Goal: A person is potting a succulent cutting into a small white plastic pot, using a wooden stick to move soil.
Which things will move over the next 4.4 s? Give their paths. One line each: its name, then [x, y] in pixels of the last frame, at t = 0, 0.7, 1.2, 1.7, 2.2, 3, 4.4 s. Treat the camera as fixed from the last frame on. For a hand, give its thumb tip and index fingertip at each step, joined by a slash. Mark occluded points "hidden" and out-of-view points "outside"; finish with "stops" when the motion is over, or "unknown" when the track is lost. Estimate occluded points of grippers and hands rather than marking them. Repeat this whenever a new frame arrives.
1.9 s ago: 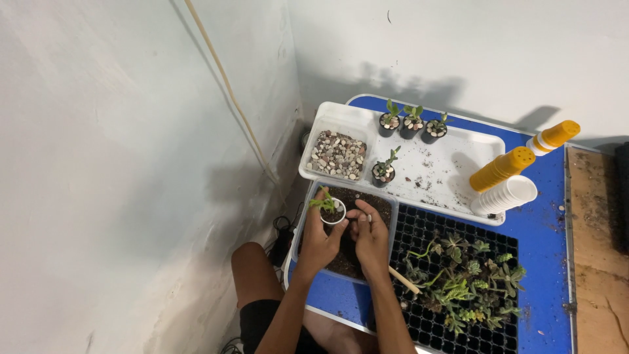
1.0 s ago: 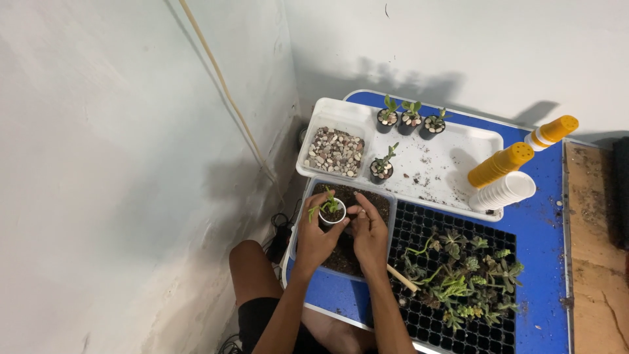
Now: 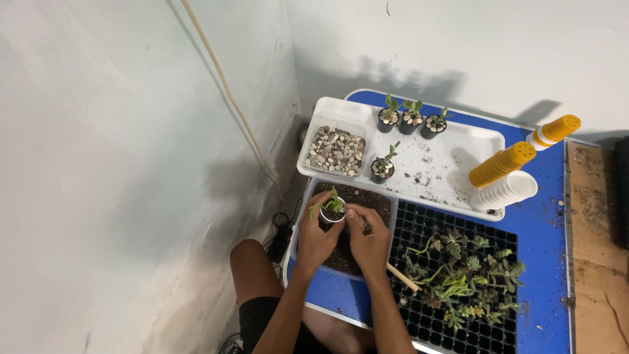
handful of small pebbles: [354, 214] [361, 223] [359, 210] [349, 209] [354, 216] [363, 226] [358, 207]
left hand: [346, 216]/[333, 191] [352, 220]/[333, 189] [350, 219]/[330, 193] [339, 224]/[325, 188] [339, 220]/[327, 186] [338, 227]/[327, 189] [350, 218]/[338, 194]
right hand: [348, 212]/[345, 207] [361, 227]/[362, 215] [360, 215]/[357, 201] [351, 213]/[350, 204] [344, 214]/[342, 208] [368, 224]/[370, 206] [357, 211]/[349, 204]

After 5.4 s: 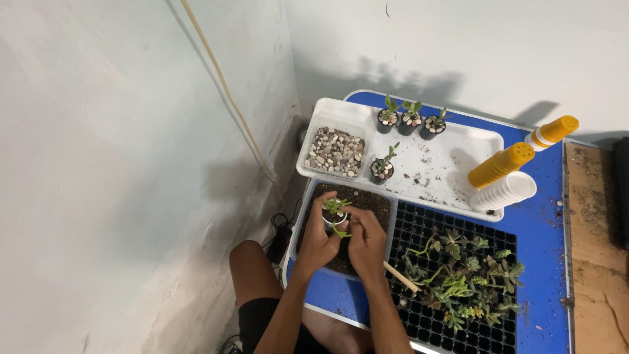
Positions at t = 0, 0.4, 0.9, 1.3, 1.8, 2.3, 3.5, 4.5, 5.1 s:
left hand: [347, 218]/[336, 192] [347, 218]/[336, 192] [347, 218]/[336, 192] [347, 219]/[335, 193] [354, 220]/[345, 204] [343, 220]/[334, 191] [340, 215]/[346, 197] [340, 218]/[346, 192] [331, 207]/[328, 187]
right hand: [358, 217]/[342, 207] [361, 218]/[343, 208] [356, 218]/[335, 214] [360, 217]/[353, 206] [361, 214]/[359, 204] [351, 215]/[348, 205] [345, 220]/[349, 213] [356, 219]/[352, 209] [357, 226]/[357, 217]

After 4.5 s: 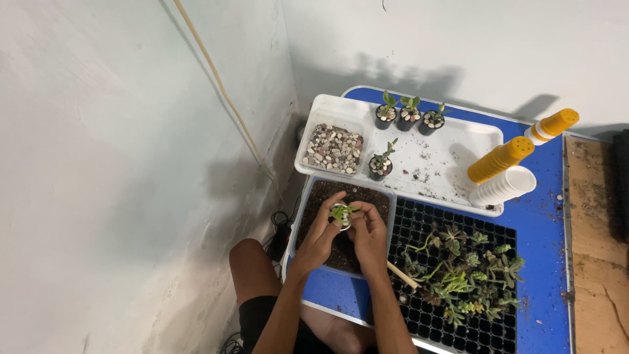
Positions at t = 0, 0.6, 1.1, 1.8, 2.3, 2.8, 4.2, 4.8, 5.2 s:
small white pot with succulent cutting: [340, 216] [328, 210] [329, 209] [328, 209] [331, 211] [333, 213] [336, 215] stops
handful of small pebbles: hidden [357, 216] [363, 223] [341, 216] hidden hidden hidden hidden hidden
left hand: [338, 216]/[344, 190] [330, 205]/[327, 185] [332, 204]/[330, 194] [332, 204]/[335, 200] [329, 208]/[336, 199] [331, 208]/[341, 199] [334, 210]/[345, 197] stops
right hand: [356, 217]/[351, 207] [357, 224]/[356, 215] [355, 213]/[357, 200] [339, 216]/[339, 208] [342, 216]/[338, 212] [344, 215]/[341, 213] [340, 219]/[342, 216] stops

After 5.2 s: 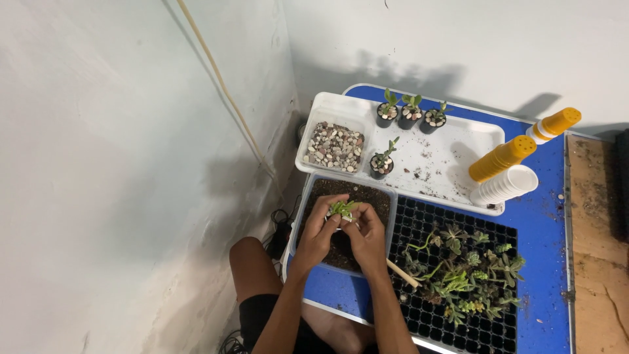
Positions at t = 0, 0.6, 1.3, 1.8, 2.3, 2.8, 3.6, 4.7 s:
left hand: [336, 211]/[348, 193] [337, 218]/[349, 192] [340, 219]/[346, 193] [334, 227]/[333, 187] [345, 216]/[326, 183] [344, 215]/[331, 183] [343, 217]/[337, 185] [342, 214]/[331, 185]
right hand: [341, 220]/[345, 212] [352, 218]/[348, 213] [353, 218]/[349, 213] [358, 222]/[358, 214] [357, 214]/[354, 205] [348, 213]/[354, 210] [344, 214]/[343, 219] [337, 216]/[333, 211]

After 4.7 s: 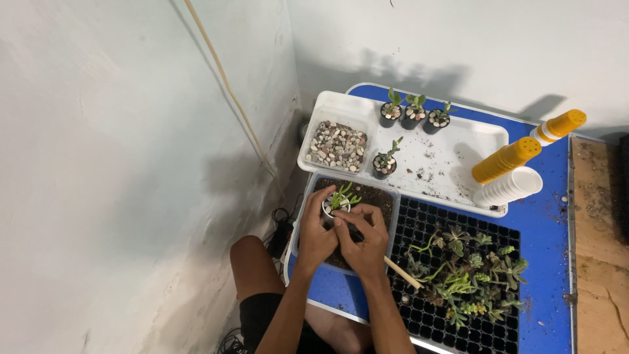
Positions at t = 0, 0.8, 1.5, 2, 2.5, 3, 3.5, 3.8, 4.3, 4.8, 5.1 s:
mini trowel with wooden handle: [394, 266] [394, 266] [394, 266] [394, 266] [394, 266] [394, 266] [371, 253] [399, 229] [376, 240] [369, 242] [358, 250]
left hand: [344, 214]/[334, 184] [351, 216]/[332, 203] [352, 217]/[337, 202] [355, 222]/[333, 202] [361, 222]/[336, 191] [362, 224]/[339, 190] [354, 224]/[334, 189] [354, 220]/[335, 186] [356, 226]/[338, 190] stops
right hand: [339, 216]/[335, 211] [352, 212]/[347, 211] [355, 211]/[352, 211] [366, 212]/[359, 199] [387, 223]/[376, 194] [374, 229]/[367, 203] [383, 270]/[386, 260] [406, 262]/[392, 247] [373, 273]/[361, 258] [375, 273]/[362, 258] [357, 281]/[345, 266]

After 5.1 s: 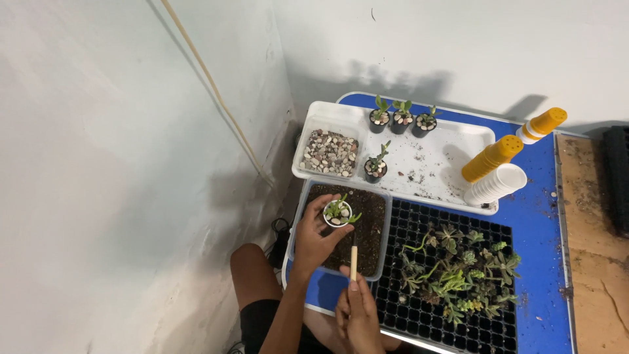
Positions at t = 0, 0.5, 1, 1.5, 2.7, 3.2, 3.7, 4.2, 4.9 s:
mini trowel with wooden handle: [354, 252] [379, 242] [358, 244] [359, 245] [373, 249] [362, 251] [359, 249] [366, 248] [362, 252]
right hand: [354, 282]/[343, 269] [367, 278]/[364, 257] [359, 280]/[356, 261] [361, 281]/[357, 261] [361, 286]/[356, 268] [360, 285]/[355, 267] [355, 286]/[351, 268] [365, 284]/[360, 266] [354, 289]/[351, 271]

